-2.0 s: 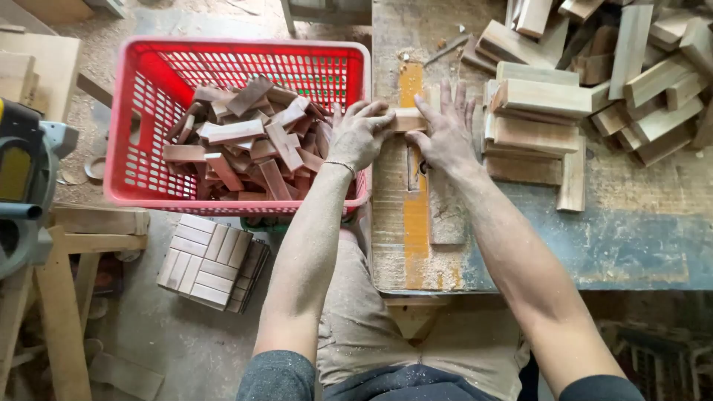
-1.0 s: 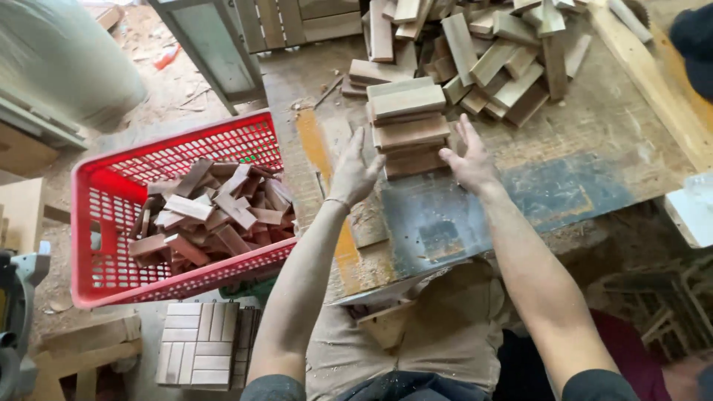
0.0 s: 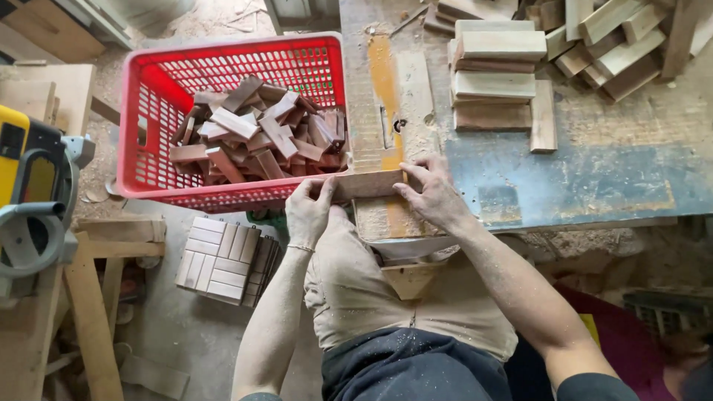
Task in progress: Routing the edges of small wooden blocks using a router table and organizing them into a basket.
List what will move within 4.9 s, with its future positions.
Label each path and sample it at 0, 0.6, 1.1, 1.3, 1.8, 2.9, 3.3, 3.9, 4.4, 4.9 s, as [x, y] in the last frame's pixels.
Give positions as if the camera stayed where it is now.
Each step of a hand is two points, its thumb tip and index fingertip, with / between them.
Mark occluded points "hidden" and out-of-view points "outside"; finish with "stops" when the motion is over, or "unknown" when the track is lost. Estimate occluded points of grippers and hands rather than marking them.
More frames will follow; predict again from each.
reddish-brown wooden block: [368, 184] [380, 165] [376, 129] [376, 124] [374, 113] [377, 60] [362, 105] [368, 186] [377, 156] [375, 129]
left hand: [337, 179]/[329, 182] [378, 182]/[375, 158] [376, 144]/[371, 121] [375, 140]/[370, 118] [372, 130]/[368, 108] [367, 63]/[363, 59] [375, 120]/[360, 114] [374, 189]/[314, 166] [377, 167]/[371, 146] [370, 141]/[368, 121]
right hand: [396, 188]/[400, 166] [386, 184]/[391, 159] [383, 144]/[386, 120] [383, 140]/[385, 114] [382, 129]/[383, 107] [381, 78]/[383, 44] [413, 146]/[421, 109] [382, 203]/[387, 172] [382, 167]/[382, 139] [382, 145]/[380, 118]

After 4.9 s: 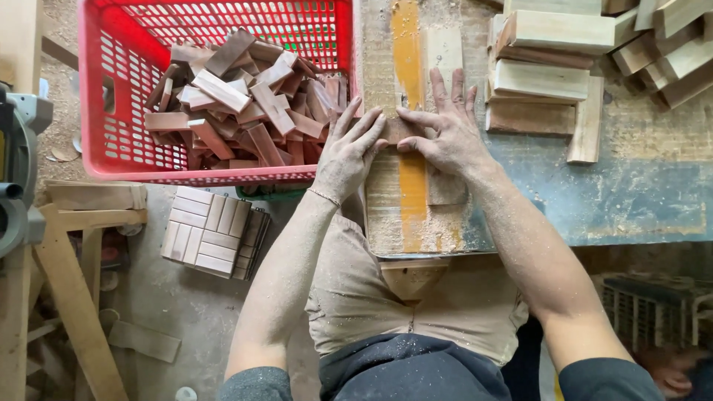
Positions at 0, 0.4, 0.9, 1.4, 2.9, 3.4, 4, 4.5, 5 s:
reddish-brown wooden block: [394, 130] [396, 113] [395, 50] [393, 57] [231, 123] stops
light tan wooden block: [586, 120] [586, 120] [586, 120] [586, 120] [559, 181] [393, 192] [401, 175] [400, 132] [400, 118]
left hand: [386, 140]/[385, 116] [385, 119]/[385, 95] [384, 53]/[383, 27] [385, 63]/[386, 53] [510, 194]/[526, 134] [365, 179]/[358, 165] [395, 192]/[394, 167] [391, 147]/[391, 121] [390, 132]/[392, 107]
right hand: [399, 145]/[398, 111] [399, 122]/[398, 87] [391, 52]/[395, 17] [401, 66]/[403, 29] [569, 210]/[595, 196] [409, 214]/[416, 178] [404, 195]/[409, 160] [402, 147]/[407, 112] [406, 130]/[406, 98]

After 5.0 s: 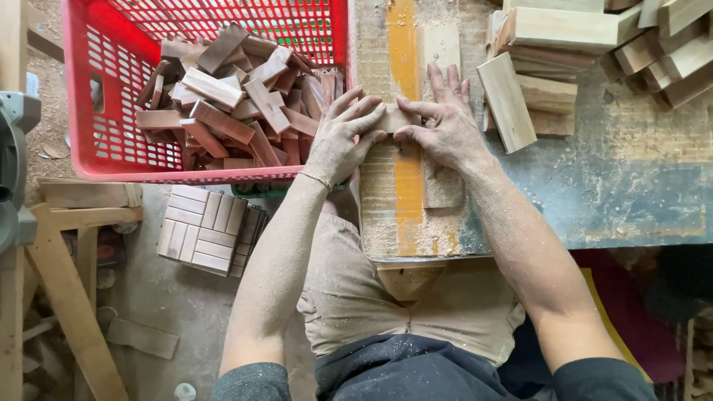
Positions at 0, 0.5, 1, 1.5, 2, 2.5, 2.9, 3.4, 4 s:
light tan wooden block: [393, 118] [391, 88] [395, 29] [369, 88] [383, 181] [403, 161] [402, 134] [402, 119] [401, 88]
left hand: [383, 133]/[384, 107] [383, 103]/[384, 77] [387, 40]/[389, 17] [389, 85]/[359, 47] [375, 176]/[348, 164] [397, 176]/[398, 151] [395, 149]/[395, 123] [394, 133]/[395, 107] [392, 98]/[395, 74]
right hand: [399, 131]/[399, 98] [393, 99]/[397, 65] [392, 41]/[397, 2] [409, 150]/[433, 88] [403, 209]/[410, 168] [405, 181]/[407, 144] [405, 151]/[406, 115] [404, 134]/[405, 98] [403, 101]/[401, 64]

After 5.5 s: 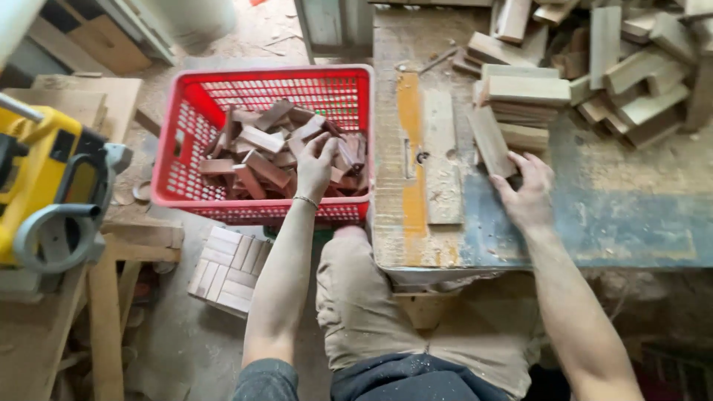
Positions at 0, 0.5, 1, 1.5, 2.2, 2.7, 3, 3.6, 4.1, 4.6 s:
cream wooden block: [491, 143] [492, 156] [396, 210] [394, 209] [403, 167] [404, 161] [404, 158] [405, 153] stops
left hand: [337, 139]/[330, 133] [466, 171]/[456, 129] [378, 224]/[371, 197] [393, 228]/[383, 197] [398, 177]/[396, 157] [397, 168]/[397, 149] [396, 166]/[397, 146] [396, 161]/[397, 143] [396, 159]/[396, 140] [396, 155]/[397, 137]
right hand: [493, 176]/[512, 152] [507, 189]/[533, 163] [422, 226]/[421, 196] [406, 222]/[407, 190] [405, 176]/[406, 150] [412, 169]/[406, 143] [413, 166]/[406, 141] [411, 161]/[406, 136] [407, 158]/[405, 133] [409, 154]/[405, 128]

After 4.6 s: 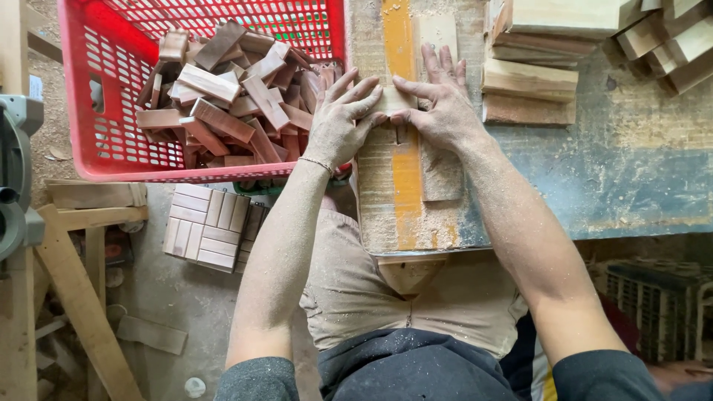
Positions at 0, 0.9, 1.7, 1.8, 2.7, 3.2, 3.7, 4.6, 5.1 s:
cream wooden block: [393, 100] [400, 16] [370, 173] [372, 176] [396, 119] [396, 111] [397, 101] [387, 19] [396, 113]
left hand: [382, 115]/[382, 89] [380, 25]/[384, 0] [373, 187]/[329, 168] [379, 191]/[320, 161] [388, 134]/[388, 111] [387, 125]/[388, 103] [387, 114]/[386, 91] [383, 29]/[382, 5] [375, 96]/[389, 138]
right hand: [399, 114]/[394, 77] [408, 32]/outside [390, 207]/[396, 167] [397, 200]/[399, 165] [402, 134]/[393, 100] [398, 126]/[392, 89] [398, 113]/[392, 77] [392, 27]/outside [427, 128]/[429, 71]

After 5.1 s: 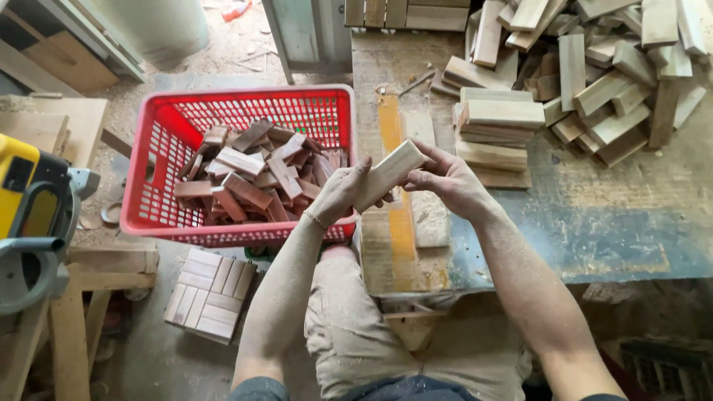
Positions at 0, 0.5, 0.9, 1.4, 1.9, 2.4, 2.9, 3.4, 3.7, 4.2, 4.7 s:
cream wooden block: [389, 175] [319, 168] [243, 128] stops
brown wooden block: [500, 177] [500, 177] [500, 177] [506, 178] [421, 207] [379, 232] [388, 208] [386, 176] [386, 173] stops
left hand: [371, 153]/[382, 184] [311, 193]/[312, 185] [354, 172]/[349, 167] [484, 202]/[470, 163] [388, 195]/[384, 194] [354, 248]/[346, 233] [380, 219]/[380, 200] [378, 186]/[380, 169] [378, 182]/[380, 166] stops
right hand: [410, 176]/[410, 138] [405, 199]/[400, 169] [499, 190]/[511, 169] [524, 202]/[551, 177] [464, 197]/[462, 195] [404, 243]/[407, 217] [390, 222]/[396, 195] [393, 186]/[392, 162] [393, 184]/[393, 159] [392, 180]/[393, 156] [392, 178]/[393, 154]

